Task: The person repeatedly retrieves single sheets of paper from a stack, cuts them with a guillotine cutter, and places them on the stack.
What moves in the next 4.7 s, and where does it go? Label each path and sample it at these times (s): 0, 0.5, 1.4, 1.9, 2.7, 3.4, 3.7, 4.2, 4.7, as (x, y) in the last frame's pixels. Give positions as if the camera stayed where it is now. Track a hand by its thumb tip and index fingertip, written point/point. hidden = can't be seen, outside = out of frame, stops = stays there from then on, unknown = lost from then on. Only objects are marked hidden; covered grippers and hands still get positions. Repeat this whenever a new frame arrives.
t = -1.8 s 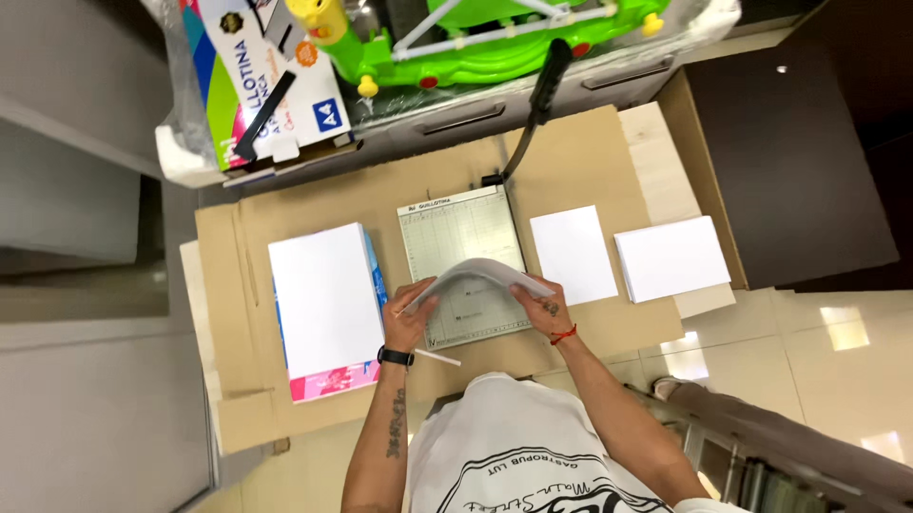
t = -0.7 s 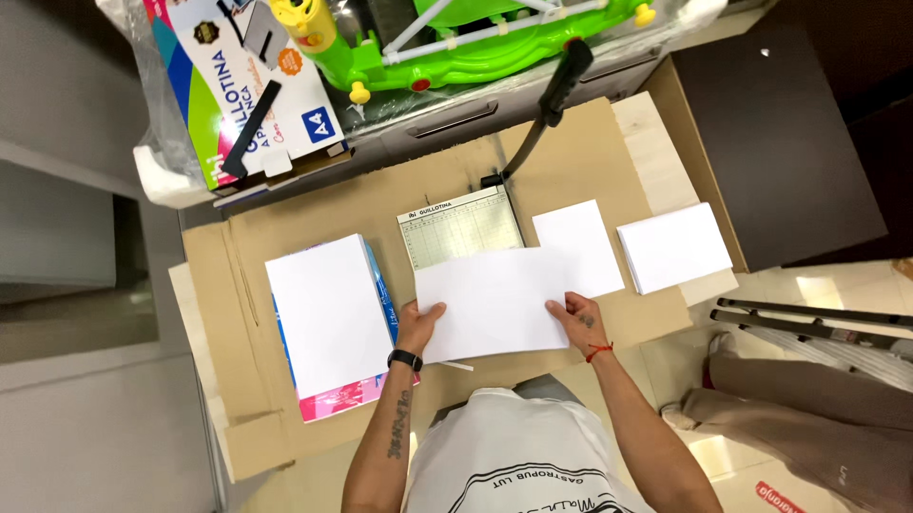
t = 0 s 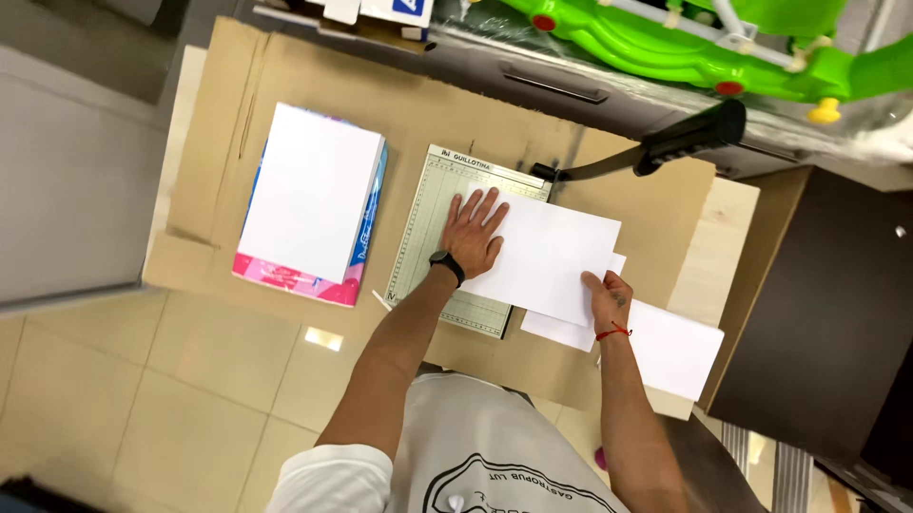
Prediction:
black guillotine cutter blade arm: (649, 154) (649, 154) (649, 154) (649, 154) (649, 154) (649, 154) (643, 175) (552, 289) (539, 282)
white paper sheet: (539, 254) (544, 254) (542, 254) (545, 255) (545, 256) (558, 264) (556, 262) (541, 245) (546, 246)
left hand: (503, 236)/(510, 202) (510, 235)/(517, 202) (513, 237)/(520, 205) (514, 237)/(521, 205) (520, 240)/(526, 207) (533, 247)/(541, 203) (541, 258)/(550, 210) (536, 255)/(545, 211) (534, 264)/(554, 224)
right hand: (583, 276)/(588, 278) (586, 274)/(589, 278) (585, 275)/(588, 275) (586, 275)/(588, 277) (589, 278)/(590, 278) (645, 219)/(679, 191) (648, 174)/(702, 149) (522, 377)/(531, 379) (500, 365)/(497, 365)

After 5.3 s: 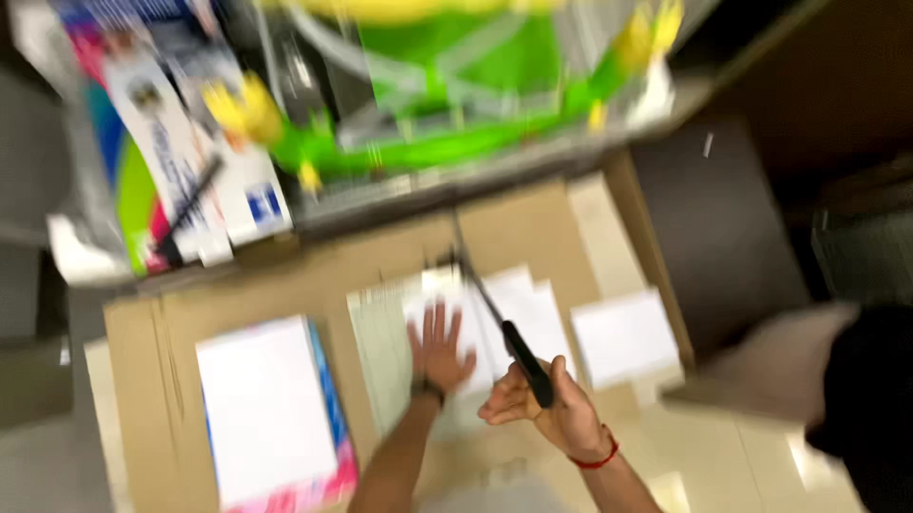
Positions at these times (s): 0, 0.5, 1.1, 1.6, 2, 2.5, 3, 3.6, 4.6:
black guillotine cutter blade arm: (506, 331) (469, 236) stops
white paper sheet: (478, 325) (474, 336) (492, 321) (544, 373) (588, 420) (443, 397) (418, 386) (433, 395) (604, 333)
small white cut paper sheets: (546, 328) (546, 328) (546, 328) (573, 384) (608, 437) (432, 446) (393, 438) (431, 432) (631, 334)
left hand: (476, 346)/(459, 303) (478, 349)/(460, 306) (505, 318)/(494, 273) (555, 378)/(541, 331) (562, 422)/(553, 375) (407, 413)/(406, 405) (377, 416)/(379, 404) (402, 409)/(401, 399) (547, 365)/(523, 352)
right hand: (558, 356)/(506, 385) (483, 349)/(486, 354) (539, 366)/(548, 369) (572, 428)/(570, 427) (604, 436)/(610, 434) (478, 405)/(474, 396) (431, 401)/(428, 388) (470, 407)/(473, 395) (636, 352)/(652, 343)

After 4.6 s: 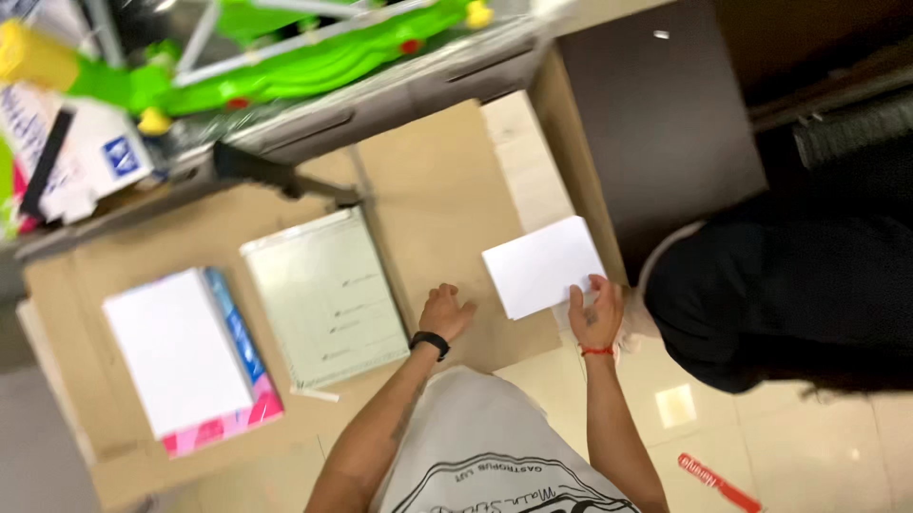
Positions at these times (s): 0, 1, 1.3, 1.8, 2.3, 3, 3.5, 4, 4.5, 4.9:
white paper sheet: (545, 266) (566, 254) stops
white paper sheet: (178, 352) (178, 352) (178, 352) (177, 350) (178, 350) (100, 415) (290, 356) (310, 317) (347, 311) (401, 266)
left hand: (474, 304)/(455, 292) outside (218, 509)/(228, 500) (188, 440)/(171, 423) (185, 441)/(164, 427) (166, 439)/(138, 428) (232, 362)/(223, 361) (276, 344)/(278, 334) (298, 338)/(304, 339) (341, 289)/(334, 258)
right hand: (570, 285)/(588, 275) (229, 410)/(225, 391) (240, 410)/(228, 391) (238, 410)/(214, 383) (237, 409)/(213, 380) (182, 414)/(157, 414) (367, 350)/(360, 342) (373, 312)/(364, 305) (404, 293)/(408, 285) (465, 249)/(468, 247)

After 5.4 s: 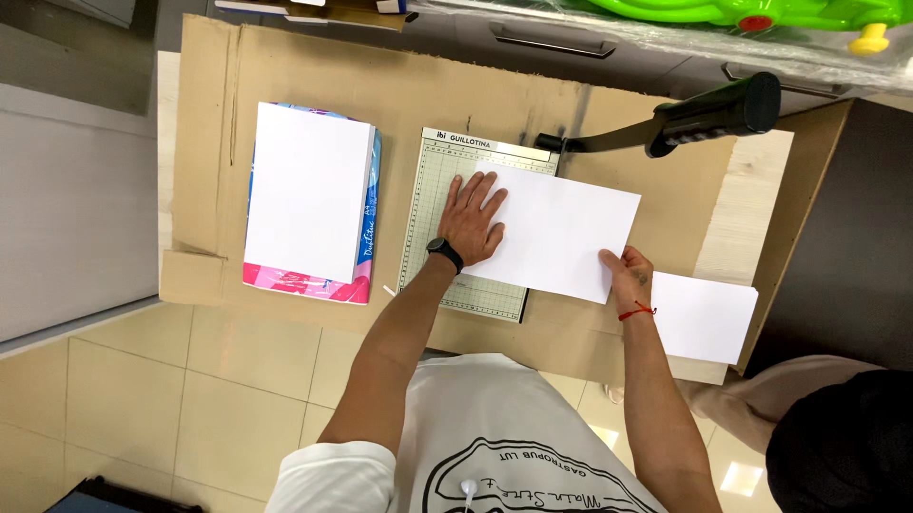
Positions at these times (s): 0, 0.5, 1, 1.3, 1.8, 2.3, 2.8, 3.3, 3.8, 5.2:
black guillotine cutter blade arm: (663, 130) (663, 130) (663, 130) (663, 130) (663, 130) (663, 130) (663, 130) (663, 130) (663, 130) (529, 254)
left hand: (501, 223)/(507, 190) (508, 223)/(510, 189) (506, 223)/(508, 189) (504, 223)/(507, 190) (504, 222)/(505, 190) (505, 222)/(505, 190) (504, 221)/(506, 188) (509, 221)/(515, 185) (509, 216)/(521, 179) (521, 234)/(533, 196)
right hand: (600, 251)/(605, 252) (600, 250)/(605, 251) (599, 250)/(604, 251) (596, 250)/(601, 251) (595, 249)/(600, 250) (593, 249)/(598, 249) (594, 247)/(598, 248) (612, 248)/(625, 242) (647, 151)/(763, 65) (496, 348)/(498, 348)

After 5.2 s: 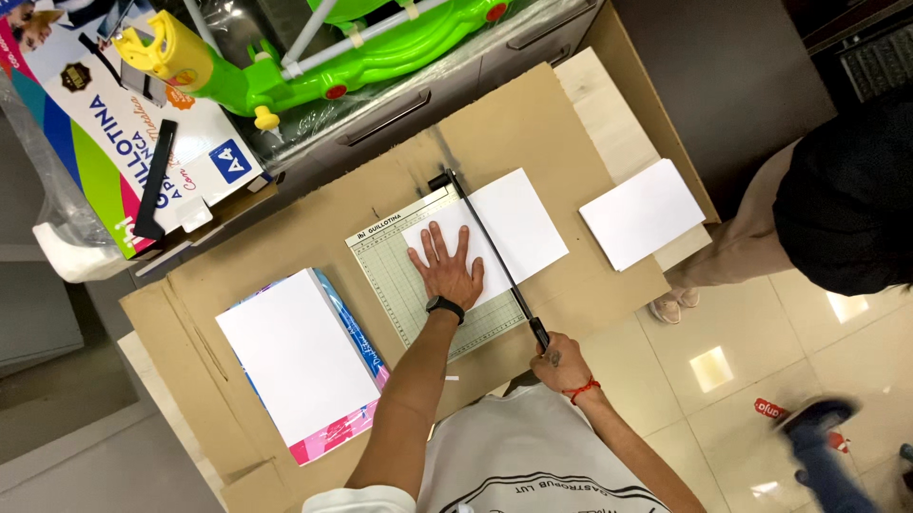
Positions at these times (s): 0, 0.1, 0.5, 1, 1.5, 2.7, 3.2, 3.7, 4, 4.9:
black guillotine cutter blade arm: (502, 268) (501, 268) (500, 267) (495, 205) (457, 142) stops
white paper sheet: (485, 242) (485, 242) (488, 240) (485, 243) (479, 254) (518, 237) stops
left hand: (480, 258)/(465, 226) (480, 258)/(466, 226) (482, 259)/(466, 222) (487, 261)/(467, 222) (477, 263)/(454, 229) (448, 351)/(417, 342) (332, 422)/(334, 428) (316, 436)/(325, 438) (325, 439)/(332, 437) (354, 445)/(364, 440)
right hand: (536, 358)/(538, 356) (537, 360)/(539, 357) (533, 352)/(536, 349) (563, 208)/(489, 238) (493, 272)/(493, 269) (562, 272)/(569, 249) (473, 381)/(467, 364) (471, 448)/(469, 431) (467, 466)/(469, 449) (458, 463)/(459, 449)

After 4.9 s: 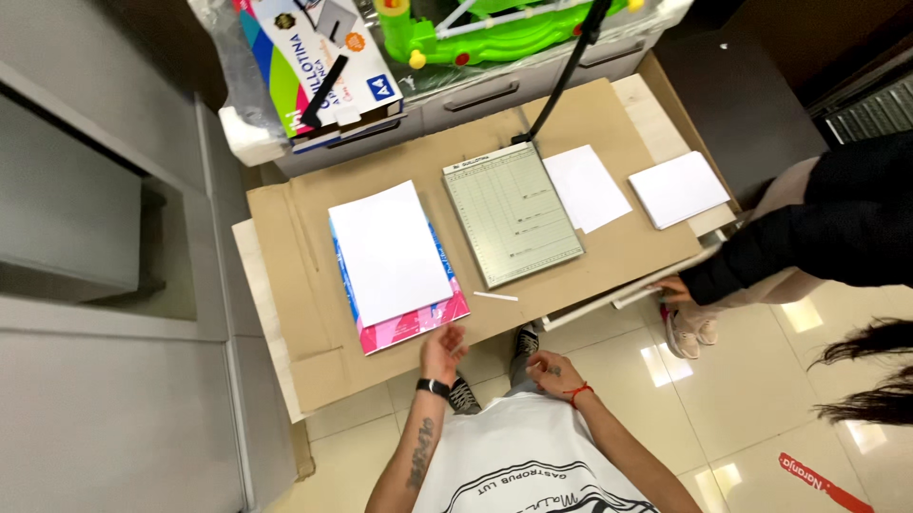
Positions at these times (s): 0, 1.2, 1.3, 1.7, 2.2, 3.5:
left hand: (444, 320)/(452, 318) (382, 342)/(357, 344) (381, 347)/(354, 349) (381, 340)/(354, 332) (375, 336)/(361, 320) (382, 338)/(370, 314)
right hand: (525, 369)/(524, 362) (433, 335)/(426, 326) (424, 329)/(413, 320) (422, 318)/(412, 305) (415, 318)/(403, 298) (411, 310)/(401, 287)

